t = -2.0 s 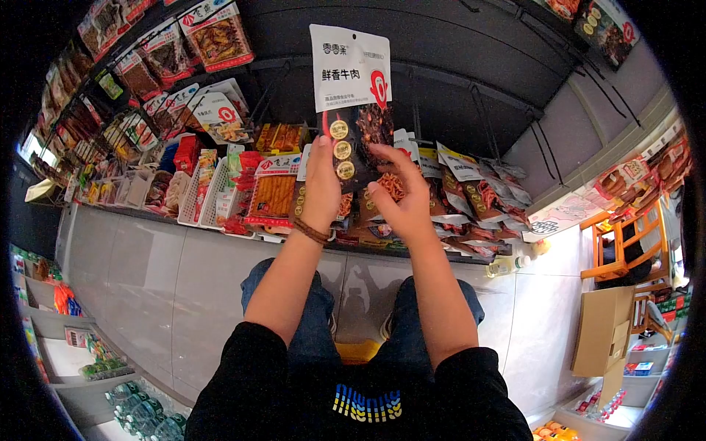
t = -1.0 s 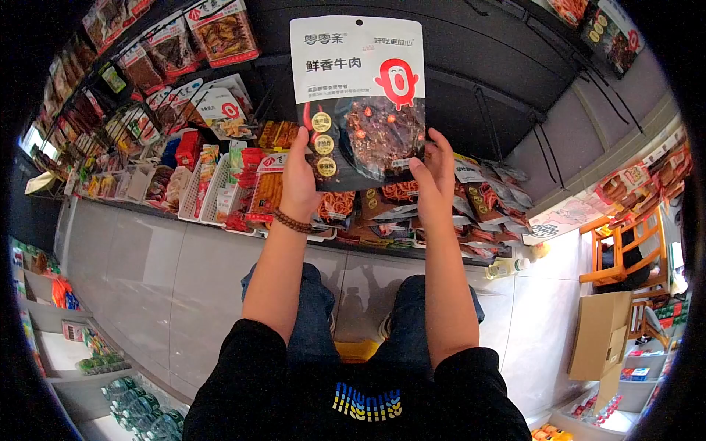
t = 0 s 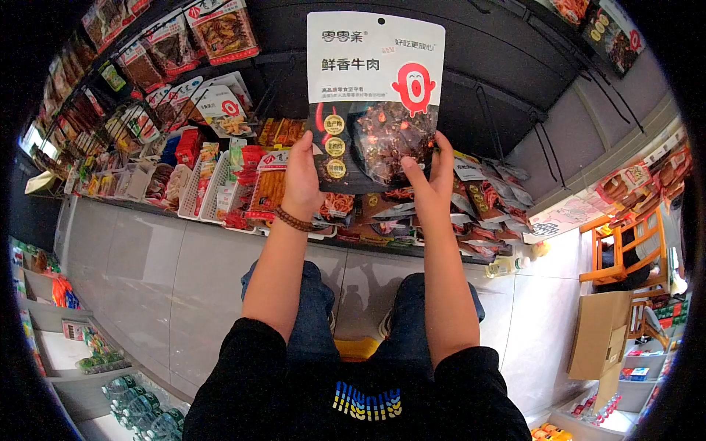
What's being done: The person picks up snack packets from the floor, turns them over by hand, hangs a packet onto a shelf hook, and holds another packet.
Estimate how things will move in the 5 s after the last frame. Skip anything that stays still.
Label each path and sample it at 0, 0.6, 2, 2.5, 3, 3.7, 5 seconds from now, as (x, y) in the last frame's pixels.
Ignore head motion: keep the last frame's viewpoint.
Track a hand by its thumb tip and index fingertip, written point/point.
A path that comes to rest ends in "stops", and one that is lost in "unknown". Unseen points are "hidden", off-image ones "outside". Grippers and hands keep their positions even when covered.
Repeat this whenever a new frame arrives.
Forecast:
white and black beef snack pouch: (374, 104) (380, 105) (414, 124) (395, 113) (383, 105) (366, 111) (336, 125)
left hand: (306, 131)/(328, 121) (314, 134)/(338, 124) (404, 175)/(392, 141) (364, 145)/(366, 123) (318, 127)/(338, 130) (314, 129)/(330, 130) (321, 134)/(341, 138)
right hand: (405, 160)/(433, 134) (402, 160)/(435, 136) (415, 162)/(417, 138) (412, 159)/(424, 137) (418, 156)/(438, 135) (390, 170)/(416, 142) (345, 215)/(353, 167)

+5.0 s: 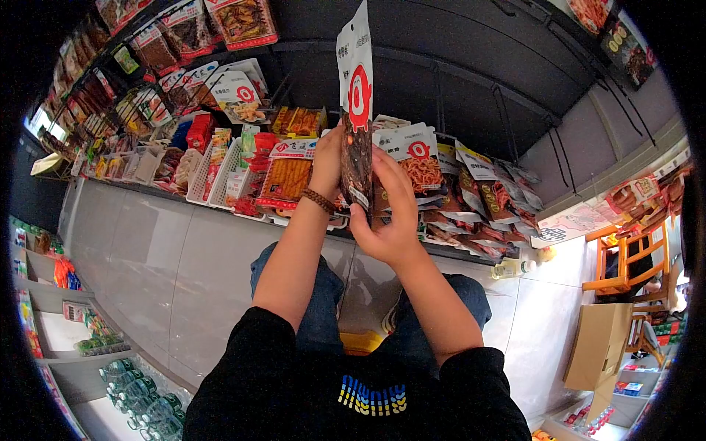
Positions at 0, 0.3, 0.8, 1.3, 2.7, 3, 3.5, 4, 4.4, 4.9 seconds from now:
white and black beef snack pouch: (356, 115) (363, 113) (381, 106) (392, 103) (428, 97) (420, 97) (383, 111) stops
left hand: (340, 124)/(359, 129) (336, 121)/(354, 128) (325, 117)/(341, 125) (335, 118)/(345, 126) (386, 146)/(367, 111) (408, 159)/(384, 117) (411, 163)/(367, 110) (387, 158)/(367, 114) (364, 154)/(386, 127) (327, 142)/(365, 123)
right hand: (363, 205)/(374, 157) (370, 199)/(390, 154) (396, 178)/(423, 145) (417, 164)/(442, 141) (444, 156)/(465, 140) (435, 159)/(455, 141) (398, 172)/(407, 145) (387, 186)/(394, 154) (402, 178)/(405, 154) (439, 157)/(446, 140)

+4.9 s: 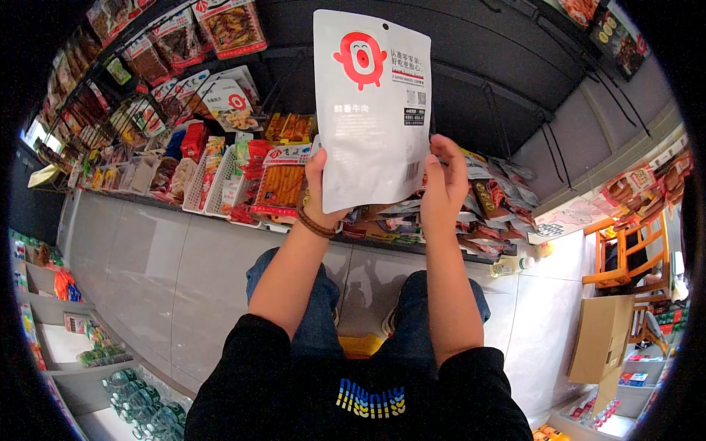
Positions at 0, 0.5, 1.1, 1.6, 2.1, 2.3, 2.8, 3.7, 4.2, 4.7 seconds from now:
white and black beef snack pouch: (374, 112) (382, 115) (390, 116) (392, 117) (390, 121) (389, 120) (385, 121) (381, 138) (382, 134) (391, 127)
left hand: (316, 148)/(354, 127) (303, 145)/(350, 122) (315, 144)/(362, 127) (324, 137)/(364, 128) (330, 140)/(365, 135) (329, 138)/(366, 134) (329, 134)/(366, 127) (314, 123)/(358, 115) (322, 127)/(352, 120) (330, 127)/(346, 123)
right hand: (429, 159)/(436, 141) (434, 151)/(429, 137) (431, 153)/(428, 143) (434, 154)/(428, 141) (434, 152)/(427, 142) (433, 151)/(426, 142) (432, 151)/(425, 143) (446, 152)/(427, 146) (437, 154)/(426, 143) (437, 153)/(432, 143)

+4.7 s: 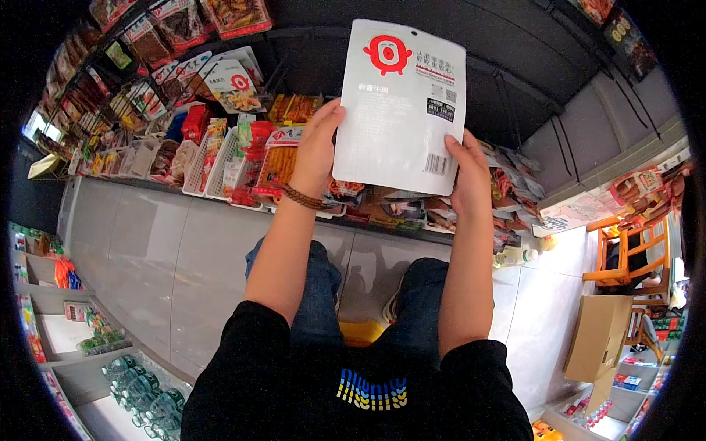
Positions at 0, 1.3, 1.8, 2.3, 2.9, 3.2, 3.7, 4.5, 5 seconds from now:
white and black beef snack pouch: (402, 108) (395, 121) (386, 123) (376, 125) (390, 105) (406, 108) (431, 108) (406, 106) (395, 110)
left hand: (339, 106)/(354, 102) (337, 111)/(343, 105) (338, 112)/(346, 104) (336, 114)/(342, 103) (339, 109)/(338, 99) (360, 120)/(344, 93) (389, 143)/(382, 112) (402, 148)/(397, 120) (394, 143)/(385, 115)
right hand: (449, 137)/(443, 127) (433, 147)/(434, 143) (437, 149)/(433, 132) (442, 159)/(430, 133) (429, 152)/(432, 140) (439, 144)/(441, 136) (456, 140)/(457, 134) (409, 150)/(419, 130) (406, 162)/(407, 134)

